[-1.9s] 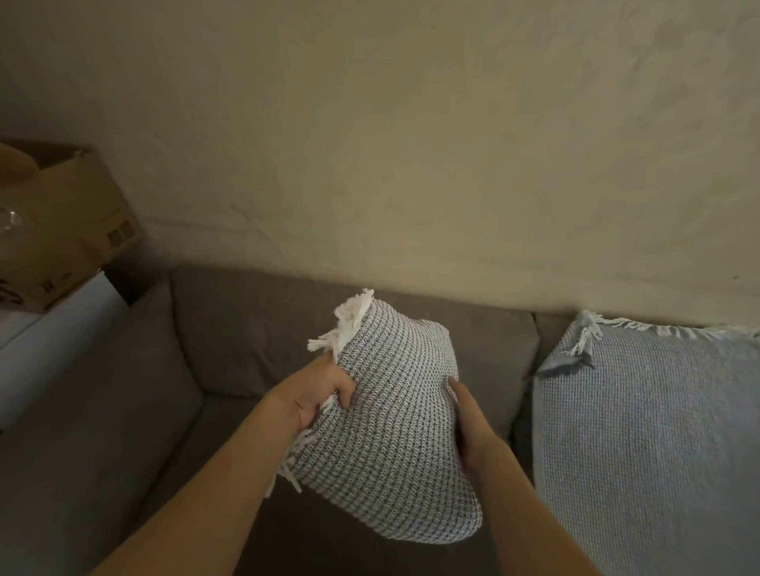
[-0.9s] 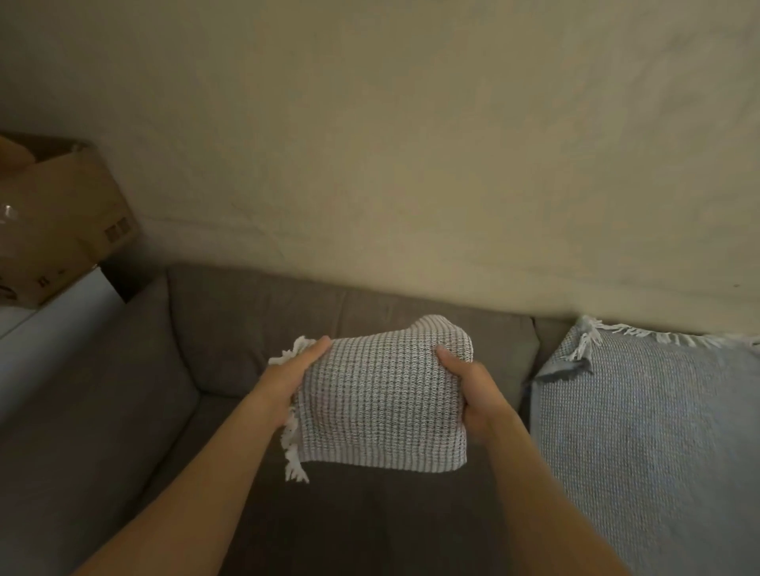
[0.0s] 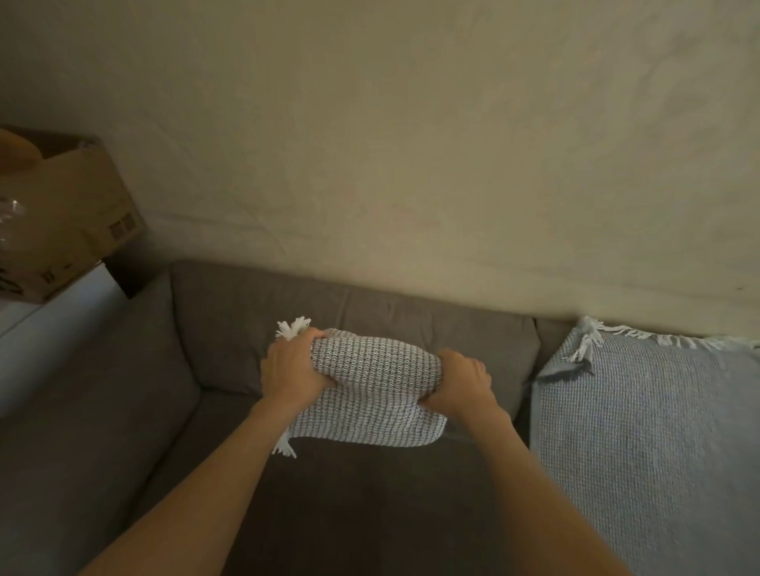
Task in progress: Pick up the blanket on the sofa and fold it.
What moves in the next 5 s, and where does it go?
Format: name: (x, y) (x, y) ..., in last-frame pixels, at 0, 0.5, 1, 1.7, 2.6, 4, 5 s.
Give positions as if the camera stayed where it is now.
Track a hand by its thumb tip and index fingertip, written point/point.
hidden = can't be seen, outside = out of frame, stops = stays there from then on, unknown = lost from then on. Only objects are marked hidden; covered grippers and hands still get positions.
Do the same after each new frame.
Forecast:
small grey woven blanket with white fringe: (368, 390) (376, 404) (392, 403) (436, 398) (347, 398) (88, 361) (74, 385)
left hand: (344, 381)/(329, 340) (348, 414)/(327, 364) (413, 361)/(393, 323) (440, 381)/(445, 345) (291, 309)/(313, 305) (73, 329)/(64, 298) (92, 369)/(68, 346)
right hand: (417, 403)/(435, 370) (390, 364)/(400, 329) (411, 336)/(415, 289) (479, 359)/(461, 329) (373, 343)/(364, 326) (88, 335)/(140, 310) (77, 365)/(87, 324)

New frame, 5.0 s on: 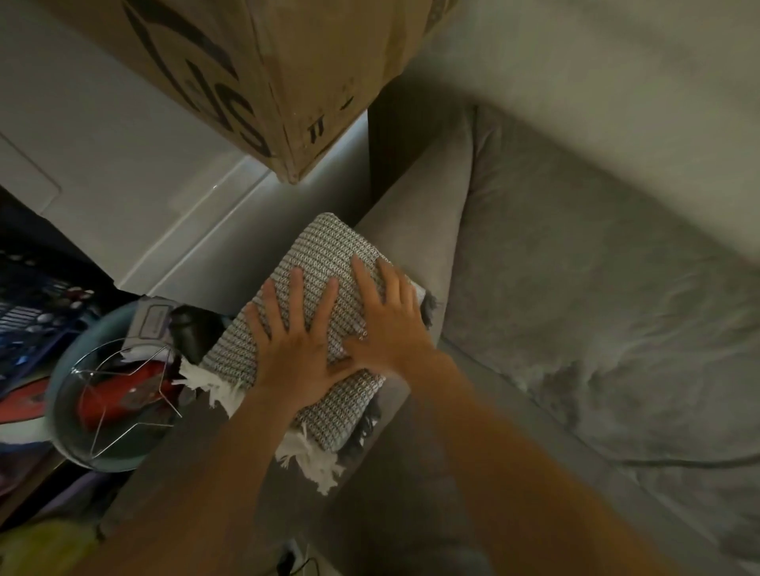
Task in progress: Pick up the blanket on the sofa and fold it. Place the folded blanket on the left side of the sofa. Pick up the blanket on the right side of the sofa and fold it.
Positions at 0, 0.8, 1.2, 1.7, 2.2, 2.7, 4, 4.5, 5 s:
left hand: (368, 359)/(326, 282) (367, 369)/(322, 282) (364, 374)/(314, 281) (366, 367)/(314, 280) (420, 384)/(411, 400) outside unknown
right hand: (342, 336)/(362, 255) (363, 309)/(386, 305) (407, 298)/(434, 288) (356, 335)/(352, 280) (491, 410)/(485, 394) outside unknown

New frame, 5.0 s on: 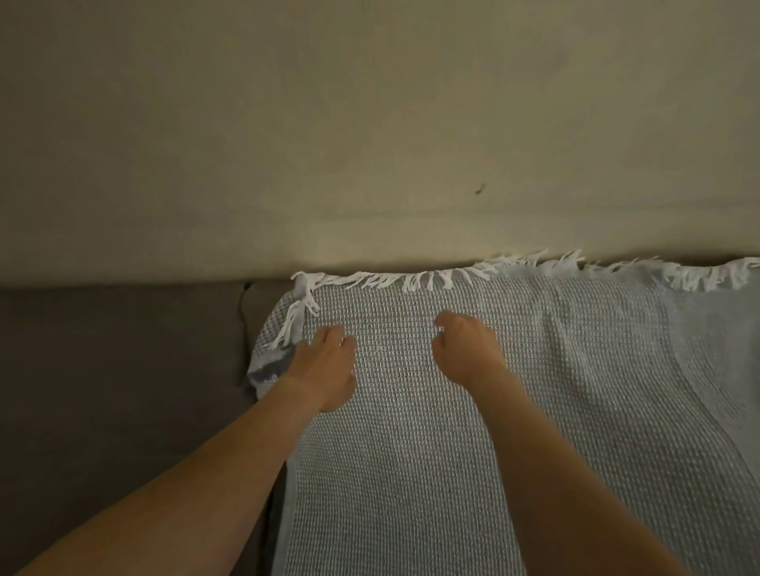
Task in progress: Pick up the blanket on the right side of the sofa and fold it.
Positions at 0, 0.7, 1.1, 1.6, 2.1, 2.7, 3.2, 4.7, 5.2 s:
large blue-grey woven blanket with white fringe: (546, 416) (495, 379) (511, 403) (578, 495) outside hidden outside hidden outside
left hand: (349, 372)/(350, 342) (353, 320)/(337, 284) (346, 367)/(339, 362) (322, 392)/(306, 393) (248, 515)/(249, 499) outside unknown
right hand: (444, 335)/(439, 326) (414, 333)/(422, 298) (418, 340)/(409, 278) (451, 379)/(454, 351) (425, 507)/(410, 476) outside outside outside outside

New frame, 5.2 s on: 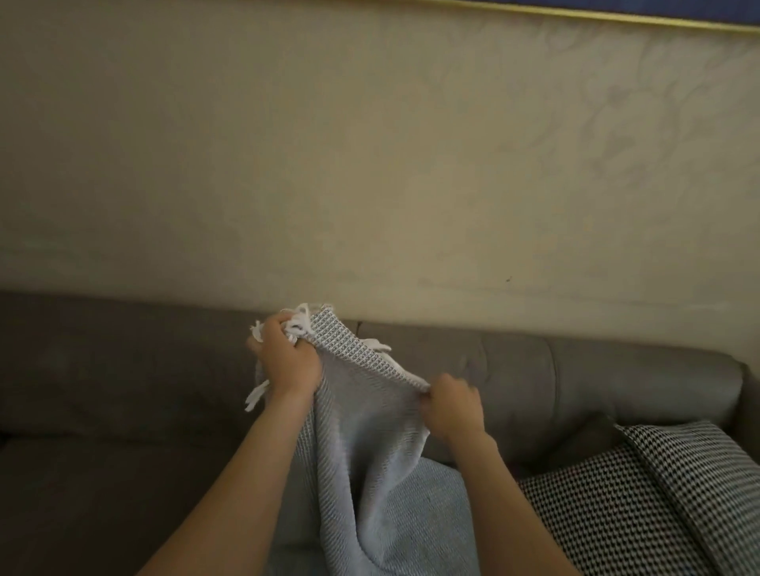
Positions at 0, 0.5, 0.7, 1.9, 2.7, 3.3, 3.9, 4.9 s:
large blue-grey woven blanket with white fringe: (362, 469) (382, 475) (387, 478) (366, 456) (376, 440) (365, 431) (347, 357) (363, 466)
left hand: (295, 343)/(296, 318) (304, 376)/(292, 355) (309, 390)/(327, 380) (314, 325)/(333, 314) (361, 360)/(341, 321) (320, 301)/(330, 292) (310, 183)/(309, 215) (331, 389)/(313, 372)
right hand: (429, 396)/(434, 403) (460, 352)/(453, 360) (459, 334)/(449, 334) (400, 398)/(407, 402) (408, 340)/(387, 326) (371, 370)/(395, 368) (363, 215)/(346, 194) (415, 353)/(410, 377)

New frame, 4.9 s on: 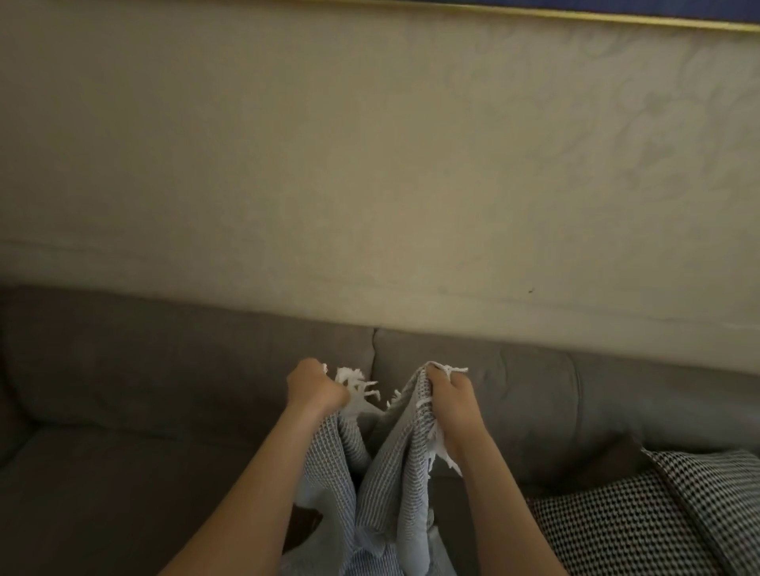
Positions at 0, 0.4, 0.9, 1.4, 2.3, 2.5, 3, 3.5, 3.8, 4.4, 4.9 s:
large blue-grey woven blanket with white fringe: (374, 481) (381, 493) (379, 503) (384, 505) (377, 496) (374, 508) (375, 498) (370, 484) (375, 481) (380, 508) (378, 498)
left hand: (344, 400)/(327, 381) (335, 391)/(330, 394) (399, 378)/(393, 390) (400, 391)/(389, 389) (359, 384)/(343, 408) (388, 392)/(367, 415) (369, 410)/(342, 421) (371, 392)/(361, 389) (366, 376)/(362, 370) (387, 396)/(412, 375) (377, 377)/(384, 385)
right hand: (431, 367)/(426, 391) (451, 385)/(447, 390) (397, 397)/(390, 371) (418, 400)/(423, 427) (460, 387)/(468, 363) (398, 402)/(412, 351) (424, 390)/(436, 414) (469, 392)/(455, 412) (450, 388)/(448, 372) (414, 392)/(406, 369) (396, 402)/(404, 380)

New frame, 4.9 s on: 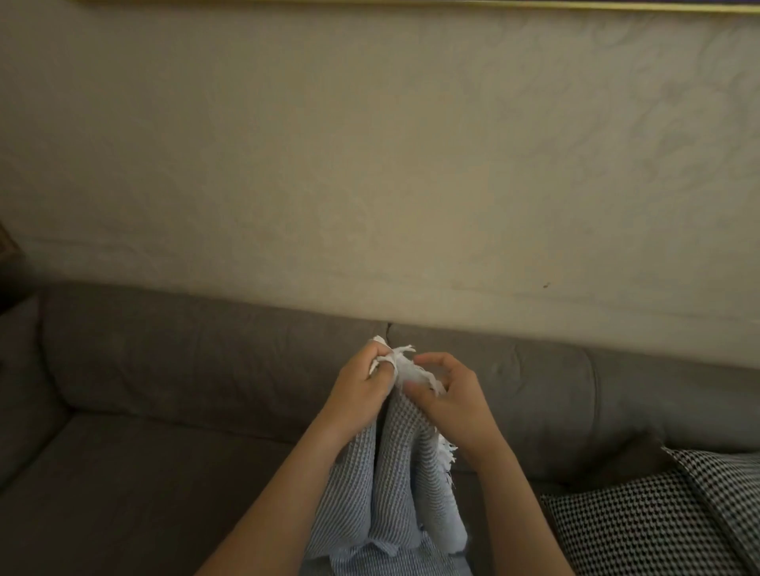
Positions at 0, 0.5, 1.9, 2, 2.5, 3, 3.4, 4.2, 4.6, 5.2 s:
large blue-grey woven blanket with white fringe: (387, 475) (370, 460) (381, 479) (378, 478) (380, 477) (379, 486) (377, 485) (379, 495) stops
left hand: (388, 361)/(394, 369) (336, 323)/(340, 316) (347, 357)/(350, 353) (340, 354)/(345, 352) (325, 366)/(331, 358) (339, 381)/(340, 386) (366, 379)/(369, 384) (371, 412)/(373, 413) (373, 399)/(378, 401) (387, 397)/(400, 394)
right hand: (406, 385)/(413, 364) (419, 438)/(441, 441) (403, 441)/(420, 448) (405, 433)/(416, 444) (407, 416)/(409, 433) (509, 344)/(494, 367) (412, 374)/(418, 361) (413, 402)/(397, 397) (412, 397)/(417, 404) (387, 397)/(394, 408)

